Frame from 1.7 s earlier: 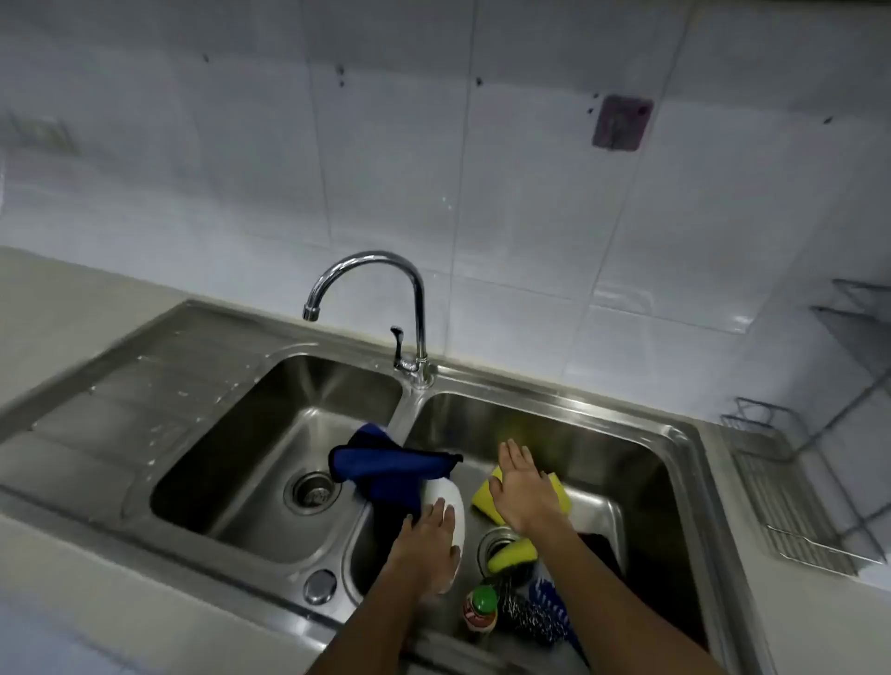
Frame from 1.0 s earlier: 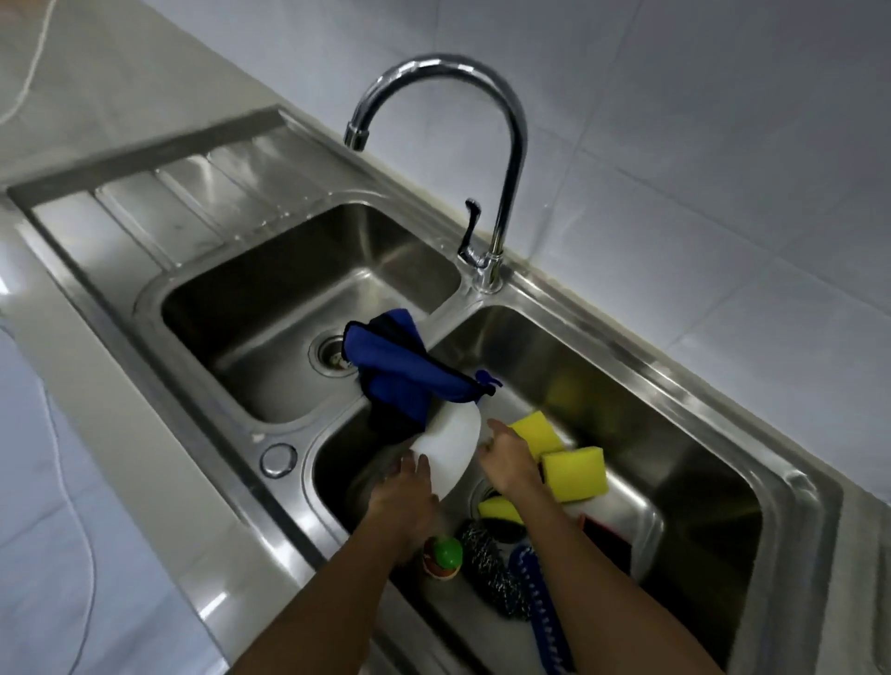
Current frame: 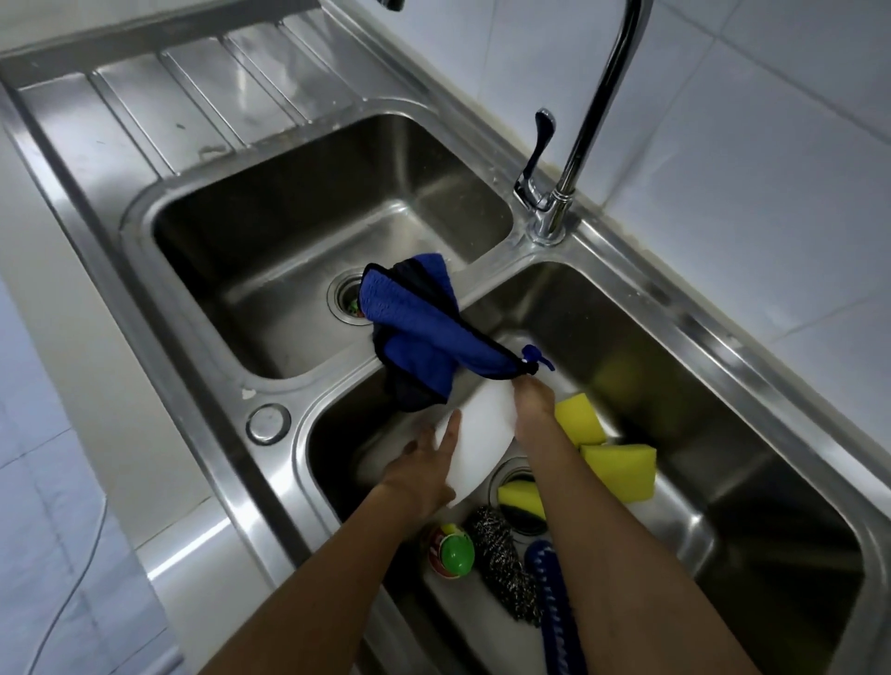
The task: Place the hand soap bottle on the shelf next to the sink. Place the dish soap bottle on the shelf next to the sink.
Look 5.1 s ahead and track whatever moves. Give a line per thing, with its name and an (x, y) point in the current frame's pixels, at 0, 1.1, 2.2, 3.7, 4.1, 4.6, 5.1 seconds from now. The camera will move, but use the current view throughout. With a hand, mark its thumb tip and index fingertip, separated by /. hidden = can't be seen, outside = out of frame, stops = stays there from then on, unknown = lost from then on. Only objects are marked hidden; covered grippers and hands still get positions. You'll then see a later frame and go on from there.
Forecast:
white pump soap bottle: (480, 433) outside hidden hidden hidden hidden hidden
left hand: (450, 492)/(454, 410) outside unknown

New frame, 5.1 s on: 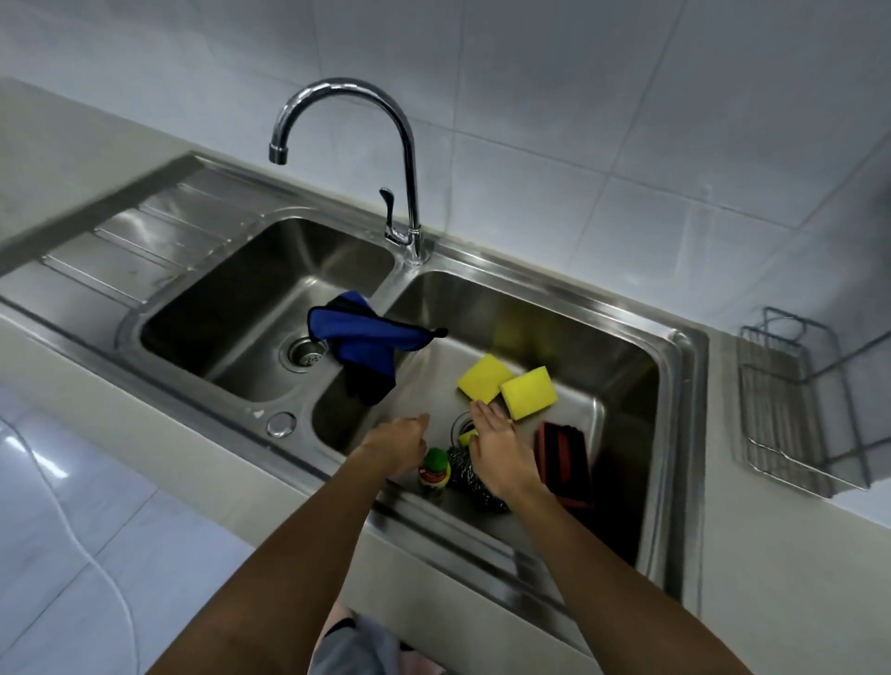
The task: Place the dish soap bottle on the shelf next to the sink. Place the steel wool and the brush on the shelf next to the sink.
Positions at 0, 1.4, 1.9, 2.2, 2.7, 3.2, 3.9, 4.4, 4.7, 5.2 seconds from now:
green-capped dish soap bottle: (434, 470) (608, 314) outside outside outside outside outside stops
left hand: (420, 440)/(423, 416) (588, 324)/(598, 315) outside outside outside outside outside (546, 332)/(543, 296) (503, 393)/(500, 358) (489, 445)/(486, 412)
right hand: (473, 430)/(474, 394) (645, 294)/(640, 264) outside outside outside outside outside (628, 337)/(655, 294) (561, 398)/(576, 360) (542, 448)/(554, 408)

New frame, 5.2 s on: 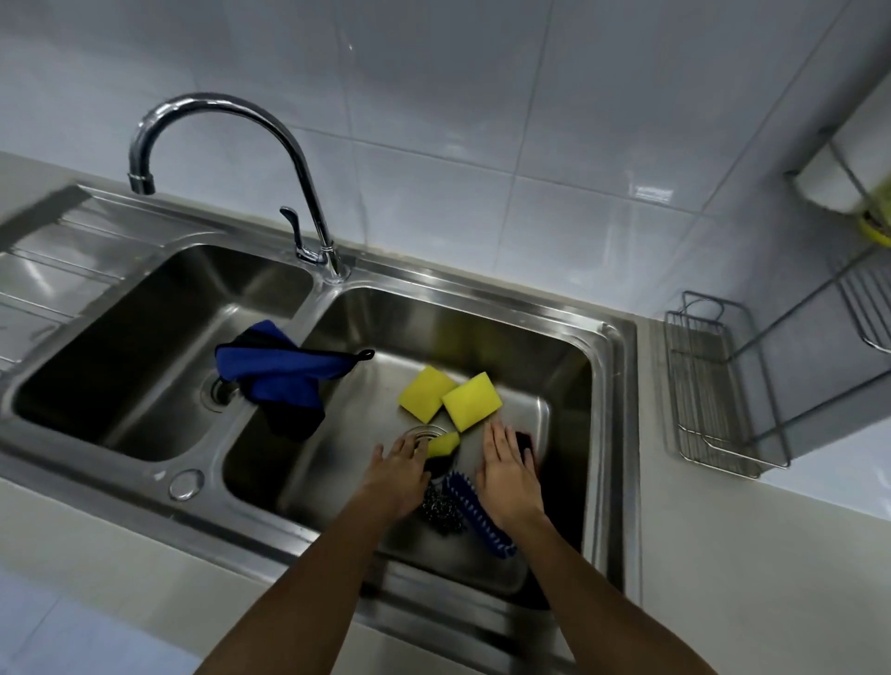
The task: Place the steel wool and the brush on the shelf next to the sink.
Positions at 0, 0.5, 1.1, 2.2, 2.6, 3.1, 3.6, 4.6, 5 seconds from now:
steel wool scourer: (441, 507) (441, 507) (434, 496) (431, 457) (522, 303) (747, 215) (845, 191) outside outside
blue scrub brush: (477, 514) (477, 514) (455, 491) (495, 497) (605, 342) outside (883, 232) (872, 249) (872, 249)
left hand: (426, 468)/(422, 432) (430, 489)/(427, 454) (408, 491)/(416, 457) (433, 457)/(410, 441) (523, 312)/(503, 298) (740, 217)/(739, 190) (813, 225)/(815, 168) outside outside
right hand: (481, 462)/(491, 419) (479, 487)/(485, 446) (476, 498)/(472, 466) (477, 497)/(483, 490) (595, 335)/(617, 309) outside outside outside outside

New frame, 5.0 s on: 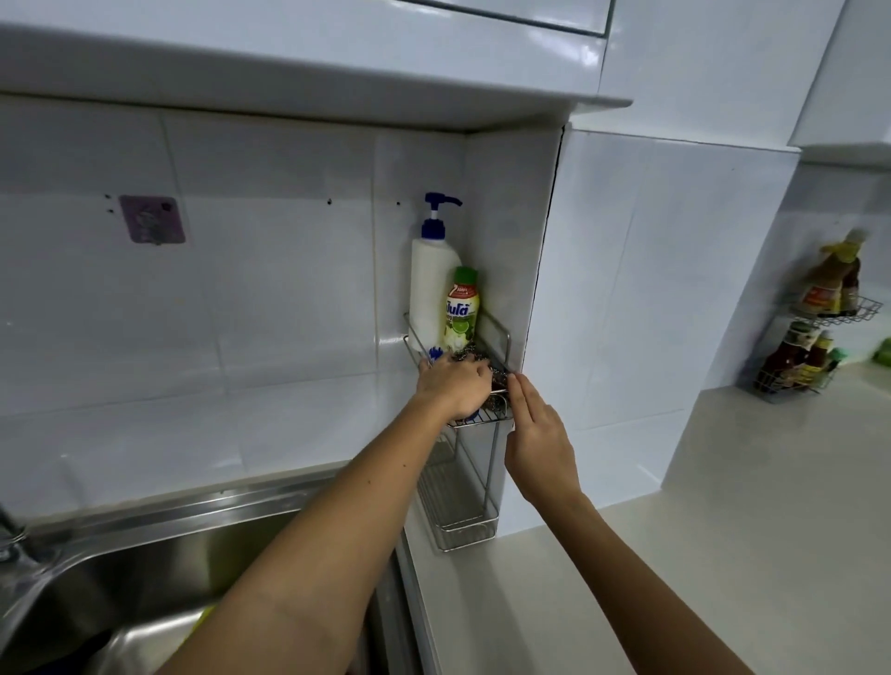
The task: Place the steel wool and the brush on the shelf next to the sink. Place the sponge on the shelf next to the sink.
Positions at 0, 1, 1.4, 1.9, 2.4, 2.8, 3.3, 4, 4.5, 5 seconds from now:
yellow sponge: (211, 639) (211, 639) (211, 639) (211, 639) (208, 628) (249, 559) (335, 500) (357, 481) (429, 434) (436, 433)
yellow sponge: (263, 621) (263, 621) (263, 621) (257, 615) (263, 604) (310, 486) (430, 443) (431, 444) (448, 460) (448, 460)
left hand: (484, 364)/(484, 355) (211, 644)/(196, 599) outside (216, 661)/(194, 620) (219, 654)/(194, 620) (271, 580)/(245, 548) (356, 519)/(327, 491) (378, 496)/(347, 471) (448, 454)/(417, 425) (446, 447)/(424, 425)
right hand: (527, 435)/(513, 380) (282, 611)/(290, 548) outside/(281, 625) (252, 648)/(272, 583) (260, 630)/(265, 580) (332, 509)/(316, 477) (451, 458)/(436, 433) (455, 464)/(440, 435) (454, 517)/(458, 509) (448, 533)/(462, 504)

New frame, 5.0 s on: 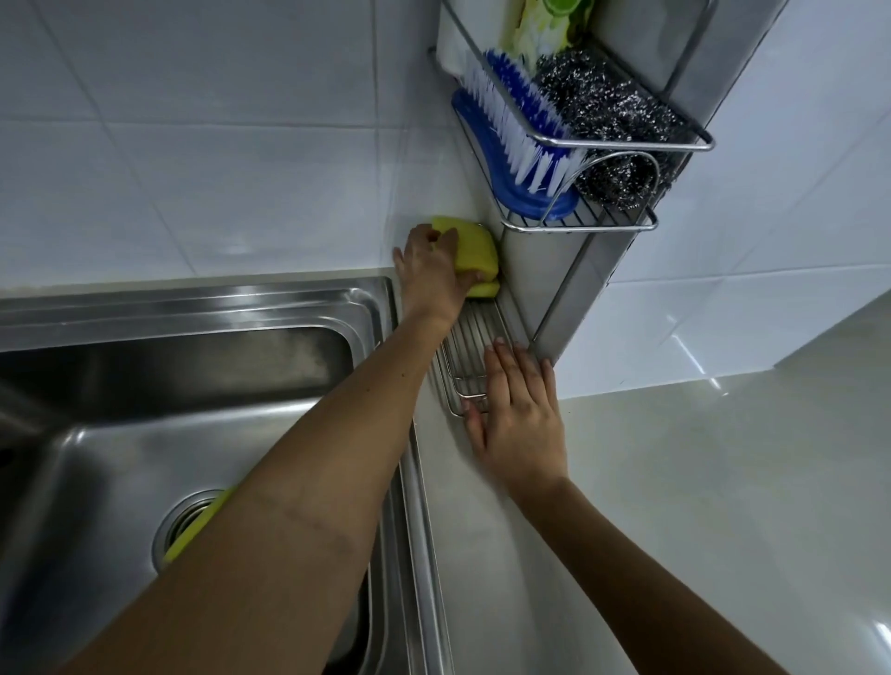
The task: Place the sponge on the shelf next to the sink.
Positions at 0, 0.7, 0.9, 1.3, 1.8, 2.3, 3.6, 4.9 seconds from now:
yellow sponge: (196, 527) (196, 527) (204, 521) (219, 509) (237, 512) (202, 387) (446, 216) (465, 229)
red and black scrub pad: (317, 528) (317, 528) (317, 528) (299, 515) (317, 514) (312, 402) (470, 349) (470, 347)
left hand: (480, 270)/(450, 232) (370, 340)/(356, 300) (214, 443)/(212, 406) (204, 546)/(200, 495) (226, 536)/(211, 503) (206, 415)/(151, 374) (457, 243)/(446, 227) (456, 278)/(482, 233)
right hand: (469, 394)/(494, 355) (452, 402)/(485, 348) (354, 444)/(373, 375) (281, 535)/(289, 469) (291, 533)/(309, 512) (288, 402)/(307, 365) (479, 340)/(483, 305) (490, 340)/(488, 304)

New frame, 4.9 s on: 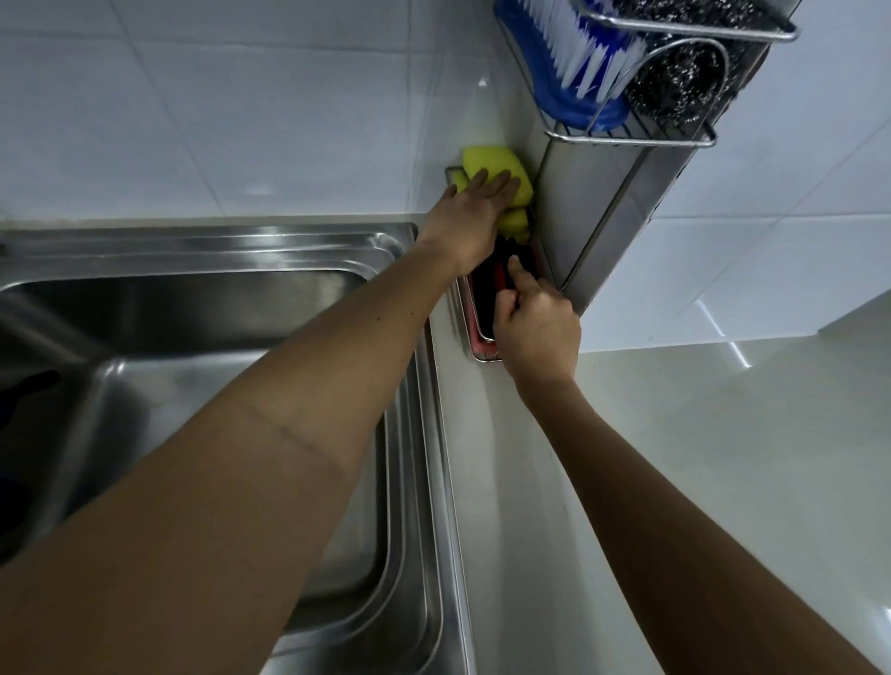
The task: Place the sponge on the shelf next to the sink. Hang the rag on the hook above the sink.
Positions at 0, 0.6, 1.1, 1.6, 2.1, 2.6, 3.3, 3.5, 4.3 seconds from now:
left hand: (485, 223)/(515, 175) (338, 303)/(346, 242) outside outside outside outside outside outside outside
right hand: (517, 286)/(517, 249) (482, 287)/(507, 251) (14, 398)/(34, 318) outside outside outside unknown

